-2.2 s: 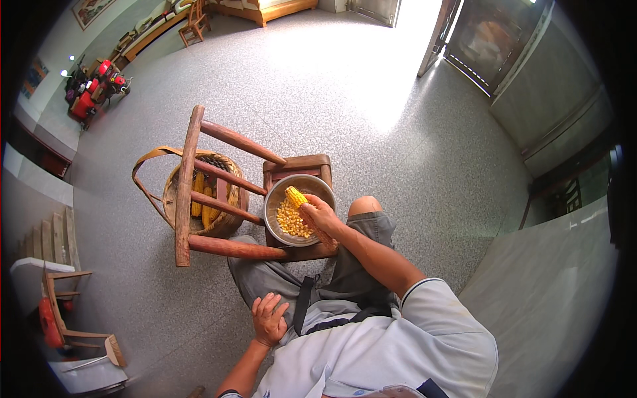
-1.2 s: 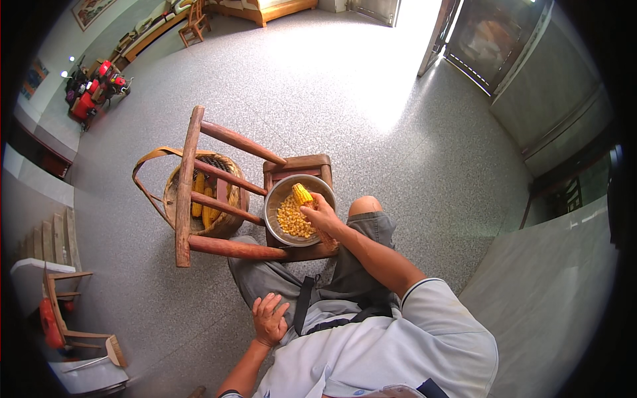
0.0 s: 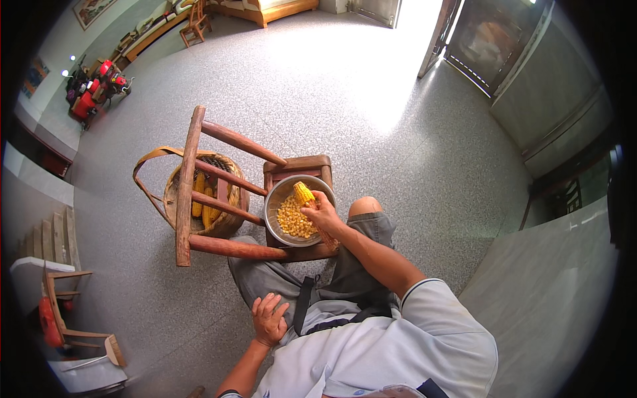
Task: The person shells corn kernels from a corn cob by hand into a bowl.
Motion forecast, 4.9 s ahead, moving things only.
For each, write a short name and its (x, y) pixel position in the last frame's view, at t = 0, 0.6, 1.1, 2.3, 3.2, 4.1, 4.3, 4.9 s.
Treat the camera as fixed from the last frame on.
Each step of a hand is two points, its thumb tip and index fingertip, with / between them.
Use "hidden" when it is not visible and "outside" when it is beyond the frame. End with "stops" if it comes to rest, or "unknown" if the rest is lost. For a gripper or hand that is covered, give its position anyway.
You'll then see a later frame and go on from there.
right hand: (303, 209)/(311, 194) (304, 207)/(310, 195) (307, 203)/(307, 194) (316, 199)/(312, 205) (311, 205)/(310, 206) (319, 198)/(312, 198) (306, 198)/(300, 195) (305, 197)/(303, 203)

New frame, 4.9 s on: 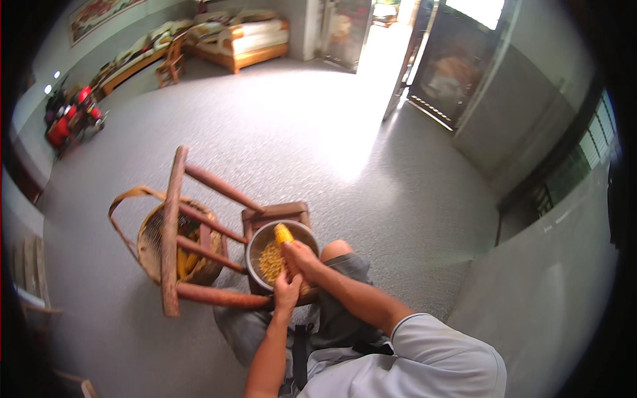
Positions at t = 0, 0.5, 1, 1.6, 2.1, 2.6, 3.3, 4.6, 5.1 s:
left hand: (300, 273)/(298, 267) (305, 275)/(301, 269) (301, 276)/(297, 272) (298, 277)/(298, 268) (302, 275)/(301, 268) (302, 275)/(303, 270) (292, 274)/(298, 269) (290, 274)/(297, 269) (286, 273)/(296, 275)
right hand: (287, 242)/(284, 248) (286, 245)/(287, 244) (279, 247)/(283, 244) (289, 251)/(282, 240) (290, 241)/(285, 240) (294, 243)/(285, 240) (289, 248)/(280, 232) (292, 250)/(280, 232) (289, 241)/(282, 243)

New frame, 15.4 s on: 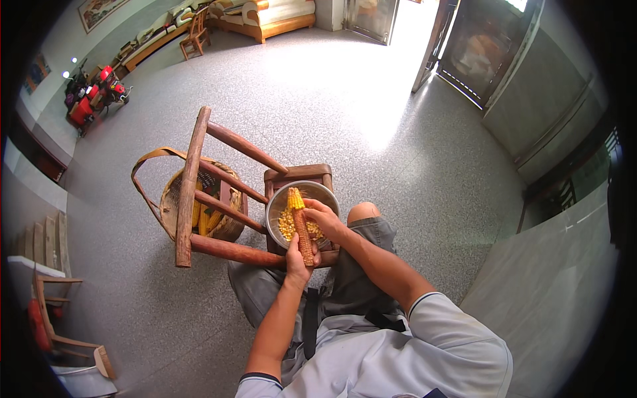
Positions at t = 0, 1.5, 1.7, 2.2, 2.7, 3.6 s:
left hand: (295, 235)/(312, 236) (295, 231)/(312, 234) (295, 231)/(313, 233) (312, 232)/(313, 233) stops

